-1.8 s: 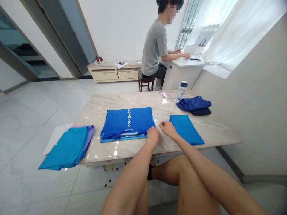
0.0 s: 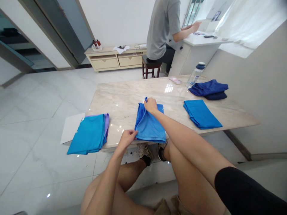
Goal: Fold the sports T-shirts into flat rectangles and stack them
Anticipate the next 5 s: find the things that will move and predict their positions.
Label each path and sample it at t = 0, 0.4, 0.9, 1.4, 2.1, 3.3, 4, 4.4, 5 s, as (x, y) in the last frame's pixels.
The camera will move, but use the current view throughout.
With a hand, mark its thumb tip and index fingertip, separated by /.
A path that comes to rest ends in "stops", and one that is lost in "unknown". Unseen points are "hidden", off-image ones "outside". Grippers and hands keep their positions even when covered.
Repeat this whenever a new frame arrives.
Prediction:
royal blue T-shirt with 2024 print: (151, 124) (150, 125) (150, 120) (150, 123) (149, 123) (158, 106) (153, 122) (152, 123) (208, 116)
left hand: (139, 130)/(137, 136) (135, 133)/(135, 139) (131, 129)/(131, 129) (140, 122)/(139, 117) (147, 117)/(142, 120) (146, 101)/(139, 103) (139, 116)/(137, 117) (136, 114)/(135, 115) (140, 128)/(140, 129)
right hand: (145, 101)/(145, 103) (142, 103)/(141, 108) (148, 134)/(150, 133) (161, 117)/(161, 119) (161, 119)/(165, 121) (179, 90)/(176, 95) (166, 114)/(169, 117) (159, 118)/(166, 118) (214, 105)/(235, 111)

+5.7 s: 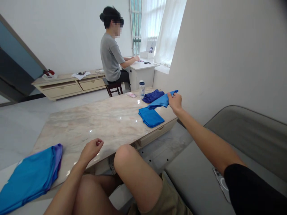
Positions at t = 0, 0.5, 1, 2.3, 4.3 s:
royal blue T-shirt with 2024 print: (161, 101) (151, 116) stops
turquoise T-shirt with white graphic: (28, 178) (28, 178) (28, 178) (28, 178) (35, 176)
left hand: (103, 142)/(102, 145) (106, 139)/(105, 142) (102, 144)/(98, 144) (97, 178)/(100, 167) (3, 193)/(4, 194)
right hand: (168, 95)/(168, 99) (152, 120)/(153, 122) (150, 137)/(149, 140) (129, 149)/(127, 152) (141, 165)/(135, 151)

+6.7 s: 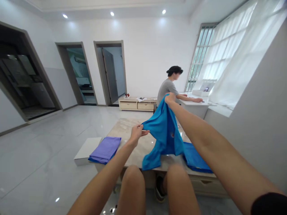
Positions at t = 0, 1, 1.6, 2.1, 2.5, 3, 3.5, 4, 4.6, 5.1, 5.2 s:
turquoise T-shirt with white graphic: (165, 131) (147, 139) (152, 149) (152, 148) (152, 148) (151, 152) (151, 154) (149, 154) (150, 157) stops
left hand: (145, 125)/(145, 127) (131, 147)/(130, 146) (133, 165)/(132, 168) (143, 150)/(144, 147) (144, 149)/(144, 143) (136, 161)/(135, 158) (142, 157)/(141, 150) (118, 149)/(116, 149) (138, 154)/(138, 148) (134, 156)/(133, 152) (131, 153)/(131, 150)
right hand: (158, 94)/(159, 91) (160, 156)/(160, 154) (175, 170)/(174, 171) (161, 152)/(161, 147) (161, 151)/(163, 145) (171, 166)/(169, 164) (162, 156)/(160, 151) (165, 153)/(164, 148) (180, 146)/(180, 146) (173, 147)/(172, 147) (168, 146)/(167, 146)

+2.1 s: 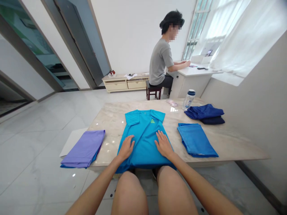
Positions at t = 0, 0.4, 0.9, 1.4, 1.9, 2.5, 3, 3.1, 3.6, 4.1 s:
turquoise T-shirt with white graphic: (145, 137) (145, 137) (143, 143) (144, 145) (141, 146) (144, 146) (141, 149) (141, 149) (142, 149) (143, 139)
left hand: (134, 142)/(135, 137) (135, 140)/(135, 132) (125, 158)/(125, 153) (133, 151)/(131, 143) (99, 148)/(98, 148) (128, 147)/(128, 140) (122, 151)/(122, 145) (118, 149)/(119, 144) (118, 139)/(117, 140) (124, 109)/(122, 107)
right hand: (156, 141)/(156, 133) (156, 139)/(158, 131) (168, 157)/(166, 153) (157, 146)/(154, 140) (161, 142)/(160, 135) (179, 131)/(178, 130) (171, 135)/(169, 134) (165, 133)/(163, 133) (159, 133)/(161, 131) (151, 105)/(151, 102)

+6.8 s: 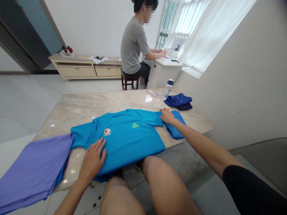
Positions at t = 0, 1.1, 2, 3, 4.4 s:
turquoise T-shirt with white graphic: (126, 139) (123, 140) (123, 140) (132, 138) (135, 142)
left hand: (106, 150)/(107, 140) (105, 150)/(106, 142) (120, 151)/(121, 140) (92, 131)/(86, 135) (119, 153)/(119, 142)
right hand: (161, 115)/(161, 111) (136, 105)/(136, 106) (146, 128)/(143, 121) (146, 128)/(143, 122) (145, 140)/(143, 132)

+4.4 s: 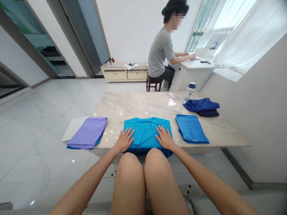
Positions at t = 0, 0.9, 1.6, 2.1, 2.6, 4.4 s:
turquoise T-shirt with white graphic: (147, 134) (147, 136) (141, 110) (141, 122) (141, 124) (148, 131)
left hand: (133, 138)/(135, 130) (128, 126)/(128, 126) (120, 83)/(119, 81) (115, 127)/(119, 126) (112, 127)/(113, 129) (172, 142)/(168, 144)
right hand: (156, 135)/(156, 128) (163, 126)/(163, 122) (161, 81)/(160, 80) (168, 126)/(165, 127) (173, 127)/(172, 129) (169, 118)/(172, 121)

